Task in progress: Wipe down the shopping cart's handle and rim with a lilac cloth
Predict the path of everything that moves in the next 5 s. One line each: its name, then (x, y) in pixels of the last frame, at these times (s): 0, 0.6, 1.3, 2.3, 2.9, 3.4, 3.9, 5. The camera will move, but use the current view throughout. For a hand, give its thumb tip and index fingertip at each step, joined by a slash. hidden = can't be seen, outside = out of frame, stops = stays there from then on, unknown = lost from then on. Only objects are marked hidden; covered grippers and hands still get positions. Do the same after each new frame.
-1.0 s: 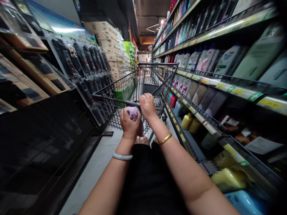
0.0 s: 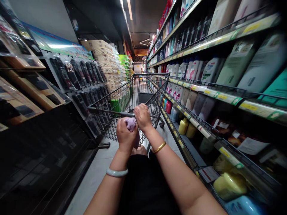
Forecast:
lilac cloth: (131, 124) (133, 128) (133, 134) (139, 131) (138, 133) (137, 132) (137, 135) (138, 136)
left hand: (134, 123)/(129, 121) (135, 127)/(133, 124) (136, 130)/(132, 129) (138, 129)/(136, 126) (138, 132)/(136, 128) (138, 131)/(136, 128) (137, 134)/(136, 130) (138, 136)/(138, 131)
right hand: (134, 108)/(133, 114) (134, 109)/(133, 114) (131, 114)/(132, 114) stops

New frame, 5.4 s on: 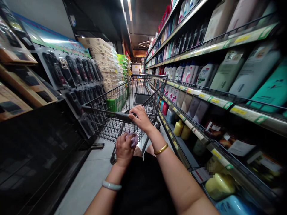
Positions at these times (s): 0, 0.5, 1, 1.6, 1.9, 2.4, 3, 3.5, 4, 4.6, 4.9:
lilac cloth: (133, 140) (133, 137) (129, 131) (130, 134) (126, 127) (131, 132) (131, 130) (132, 145) (123, 132) (117, 125) (123, 135)
left hand: (132, 138)/(133, 134) (133, 134)/(132, 132) (132, 129)/(128, 126) (131, 131)/(128, 129) (129, 125)/(125, 122) (133, 130)/(131, 128) (133, 129)/(131, 126) (131, 139)/(128, 136) (125, 128)/(114, 125) (120, 126)/(111, 121) (125, 139)/(118, 132)

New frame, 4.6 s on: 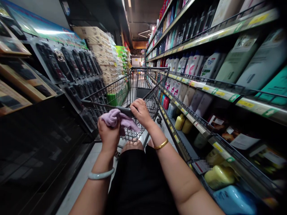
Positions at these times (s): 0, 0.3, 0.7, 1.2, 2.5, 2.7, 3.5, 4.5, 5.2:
lilac cloth: (117, 119) (124, 130) (124, 120) (129, 128) (121, 127) (120, 137) (118, 124) (124, 130) (129, 123)
left hand: (121, 120)/(111, 115) (126, 133)/(119, 127) (128, 124)/(121, 117) (131, 131)/(125, 123) (123, 129)/(116, 124) (122, 137)/(116, 134) (121, 125)/(114, 120) (126, 130)/(120, 124) (131, 125)/(126, 119)

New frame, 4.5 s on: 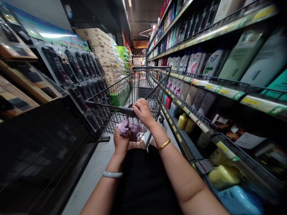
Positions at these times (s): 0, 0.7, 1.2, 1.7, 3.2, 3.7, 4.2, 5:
lilac cloth: (127, 129) (131, 122) (151, 109) hidden (145, 102) (136, 93) (135, 100) (134, 95)
black wire shopping cart: (134, 100) (134, 99) (130, 98) (137, 99) (147, 98) (144, 98) (142, 97) (141, 96)
left hand: (129, 129)/(123, 124) (134, 124)/(129, 119) (146, 111)/(147, 94) (146, 105)/(141, 101) (140, 106)/(141, 100) unknown
right hand: (133, 106)/(132, 109) (133, 105)/(131, 106) (150, 101)/(155, 93) unknown

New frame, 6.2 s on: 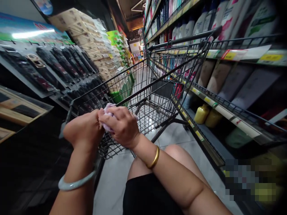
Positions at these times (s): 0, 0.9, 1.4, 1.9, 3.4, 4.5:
lilac cloth: (109, 116) (151, 97) (149, 99) (144, 96) (132, 112) (140, 109)
black wire shopping cart: hidden (140, 108) (138, 106) (137, 107) (139, 102) (138, 101)
right hand: (109, 120)/(102, 115) (156, 93)/(153, 89) (153, 97)/(153, 86) (150, 93)/(152, 79) (129, 115)/(130, 108) (139, 110)/(138, 105)

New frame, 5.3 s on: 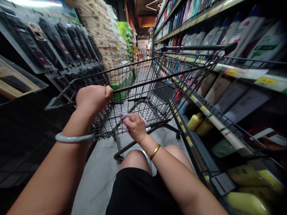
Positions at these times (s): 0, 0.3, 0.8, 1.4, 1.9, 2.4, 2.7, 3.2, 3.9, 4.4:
lilac cloth: (126, 120) (126, 118) (131, 115) (137, 118) (150, 106) (154, 98) (187, 91) (204, 89) (184, 90) (189, 96)
black wire shopping cart: (139, 97) (138, 97) (137, 97) (144, 97) (148, 96) stops
left hand: (110, 88)/(104, 99) (107, 89)/(100, 99) (103, 90)/(98, 102) (153, 76)/(145, 84) (151, 76)/(140, 86) (150, 79)/(140, 90) (149, 81)/(138, 93) (148, 83)/(137, 94) (147, 83)/(136, 95) (143, 80)/(136, 92)
right hand: (125, 123)/(123, 122) (126, 121)/(124, 119) (131, 120)/(129, 118) (134, 120)/(132, 119) (150, 106)/(148, 103) (157, 97)/(154, 91) (188, 92)/(187, 84) (201, 91)/(203, 83) (182, 93)/(180, 86) (188, 99)/(188, 92)

